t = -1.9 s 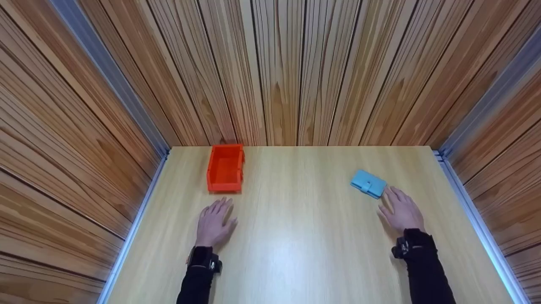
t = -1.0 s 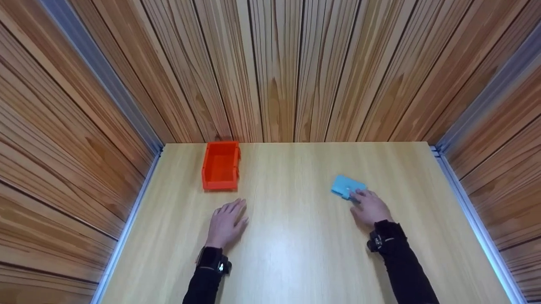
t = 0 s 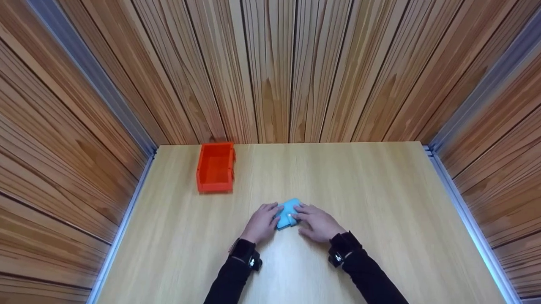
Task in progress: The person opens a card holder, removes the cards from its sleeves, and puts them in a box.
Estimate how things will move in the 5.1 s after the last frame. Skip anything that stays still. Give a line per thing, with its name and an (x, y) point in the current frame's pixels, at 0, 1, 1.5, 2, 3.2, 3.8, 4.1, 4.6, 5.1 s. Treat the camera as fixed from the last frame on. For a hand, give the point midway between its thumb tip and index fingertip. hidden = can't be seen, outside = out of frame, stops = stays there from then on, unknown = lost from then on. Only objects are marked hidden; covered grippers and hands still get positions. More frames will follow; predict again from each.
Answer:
left hand: (286, 212) (287, 214) (289, 211) (299, 208) (294, 209) (290, 211) (288, 210) (305, 209) (303, 210)
right hand: (300, 223) (298, 211) (301, 209) (308, 211) (323, 211) stops

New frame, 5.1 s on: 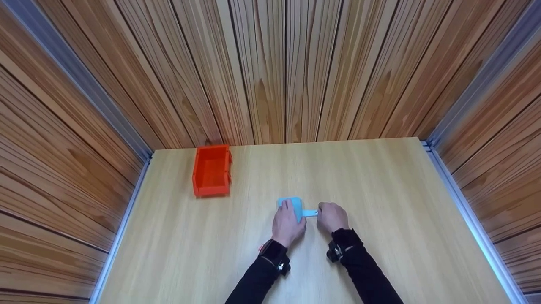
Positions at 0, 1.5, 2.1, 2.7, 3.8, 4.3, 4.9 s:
light blue card holder: (292, 211) (280, 215) stops
left hand: (301, 211) (261, 213) (266, 211) (280, 216) (284, 214) stops
right hand: (323, 213) (322, 213) (315, 205) (299, 212) stops

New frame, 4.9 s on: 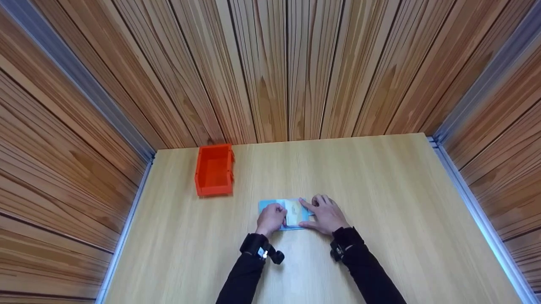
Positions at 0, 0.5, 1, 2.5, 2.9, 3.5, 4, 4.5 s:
gold card: (292, 214) (291, 213) (287, 214) (274, 214) (266, 215) (258, 208) (241, 191) (230, 185)
left hand: (290, 214) (287, 214) (285, 214) (270, 214) (262, 215) (254, 209) (238, 194) (227, 188)

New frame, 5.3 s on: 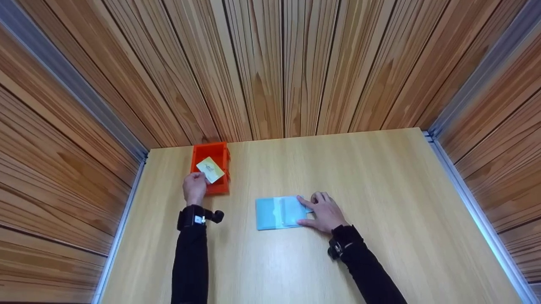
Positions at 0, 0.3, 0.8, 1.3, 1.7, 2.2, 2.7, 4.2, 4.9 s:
left hand: (208, 176) (207, 177) (210, 181) (213, 185) (213, 187) (213, 189) (213, 187) (275, 214) (275, 214)

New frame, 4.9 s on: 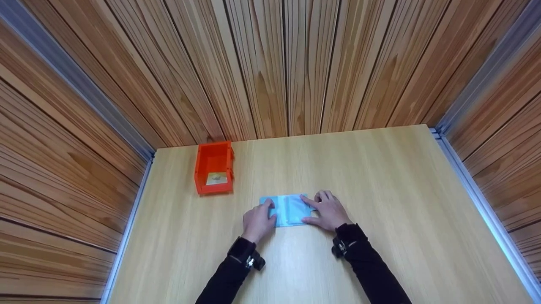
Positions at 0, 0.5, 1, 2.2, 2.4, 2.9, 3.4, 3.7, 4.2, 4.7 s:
left hand: (279, 212) (277, 212) (267, 203) (274, 211) (274, 211) (275, 211) (287, 210) (290, 210) stops
right hand: (305, 209) (301, 211) (289, 203) (299, 209) (303, 209) stops

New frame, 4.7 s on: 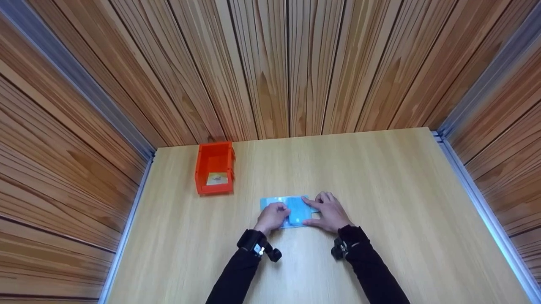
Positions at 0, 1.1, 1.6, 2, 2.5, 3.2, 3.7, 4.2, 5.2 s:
blue card: (295, 210) (281, 211) (276, 210) (261, 182) (223, 162) (212, 166) (215, 171) (217, 174) (218, 176)
left hand: (293, 213) (278, 214) (273, 211) (258, 186) (224, 170) (215, 175) (217, 178) (217, 183) (217, 184)

